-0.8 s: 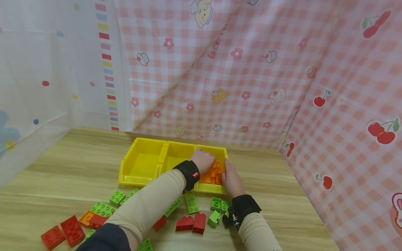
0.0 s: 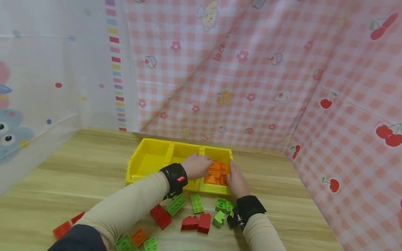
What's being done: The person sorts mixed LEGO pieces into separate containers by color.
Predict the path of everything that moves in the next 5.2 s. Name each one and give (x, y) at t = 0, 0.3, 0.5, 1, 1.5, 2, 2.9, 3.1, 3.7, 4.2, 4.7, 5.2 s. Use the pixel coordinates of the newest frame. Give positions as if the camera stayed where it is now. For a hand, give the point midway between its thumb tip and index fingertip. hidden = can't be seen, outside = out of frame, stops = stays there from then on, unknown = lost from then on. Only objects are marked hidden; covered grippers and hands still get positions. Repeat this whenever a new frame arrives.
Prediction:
small orange LEGO plate: hidden hidden hidden hidden (95, 212) (100, 210) (162, 172) (193, 169) hidden hidden hidden hidden
left hand: (209, 168) (186, 178) (163, 185) (106, 206) (104, 213) (106, 210) (161, 173) (189, 168) (211, 167) (210, 170) (208, 171) (178, 186)

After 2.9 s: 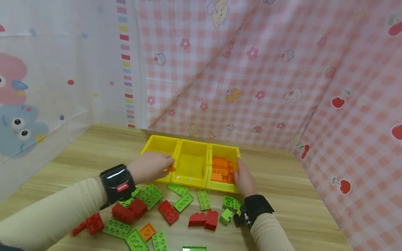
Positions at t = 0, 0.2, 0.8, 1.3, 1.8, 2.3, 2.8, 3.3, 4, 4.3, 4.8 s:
small orange LEGO plate: (171, 169) (201, 166) hidden hidden hidden hidden hidden hidden hidden hidden hidden
small orange LEGO plate: (148, 231) (148, 231) (148, 231) (148, 231) (148, 231) (148, 231) (148, 231) (150, 232) (162, 223) (160, 223) (207, 183)
left hand: (170, 170) (198, 166) (219, 165) (218, 168) (216, 169) (186, 183) (156, 202) (151, 229) (164, 221) (162, 220) (206, 184)

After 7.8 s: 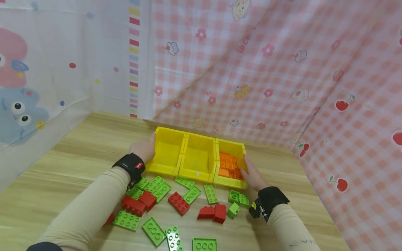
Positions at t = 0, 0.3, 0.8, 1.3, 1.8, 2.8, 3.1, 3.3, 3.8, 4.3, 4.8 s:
small green LEGO brick: (243, 199) (243, 199) (244, 200) (230, 178) (197, 165) (189, 170) stops
small green LEGO brick: (234, 210) (234, 210) (234, 210) (234, 210) (234, 210) (234, 210) (234, 210) (234, 210) (235, 210) (229, 190) (201, 167)
right hand: (240, 159) (241, 172) (239, 197) (225, 177) (194, 165) (189, 168) (203, 171) (224, 186) (234, 208) (227, 188) (199, 166)

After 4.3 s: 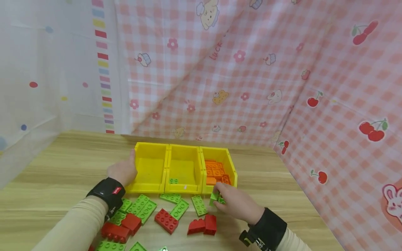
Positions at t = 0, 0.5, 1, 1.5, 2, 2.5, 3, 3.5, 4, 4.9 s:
small green LEGO brick: (215, 197) (185, 177) (184, 178) (183, 180) (182, 181) (182, 181) (182, 181) (182, 181) hidden hidden
flat green LEGO plate: hidden hidden hidden hidden hidden hidden hidden (192, 208) (179, 171) (175, 178)
right hand: (212, 197) (182, 176) (179, 178) (178, 178) (188, 174) (214, 203) outside (189, 210) (177, 172) (175, 172)

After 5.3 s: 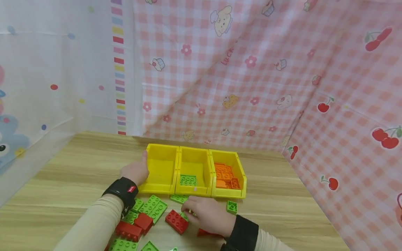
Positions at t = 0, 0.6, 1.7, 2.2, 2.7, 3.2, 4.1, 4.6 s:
flat green LEGO plate: (174, 250) (173, 250) (193, 188) (186, 176) (185, 177) (186, 177) stops
flat green LEGO plate: (150, 247) (150, 247) (150, 247) (150, 247) (150, 247) (150, 247) (156, 246) (188, 181)
right hand: (183, 210) outside (193, 191) (188, 173) (186, 175) (180, 178) (160, 246) (189, 185)

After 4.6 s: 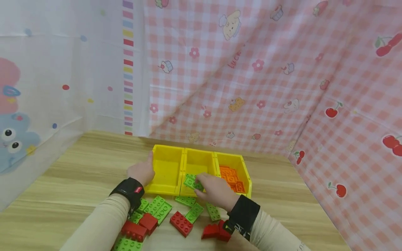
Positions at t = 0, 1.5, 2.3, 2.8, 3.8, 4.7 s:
flat green LEGO plate: (193, 183) (193, 174) (193, 173) (193, 173) (193, 173) hidden
flat green LEGO plate: (214, 213) hidden (211, 207) (209, 207) (197, 171) (192, 170)
right hand: (194, 187) (195, 173) (212, 210) (210, 210) (198, 170) (191, 168)

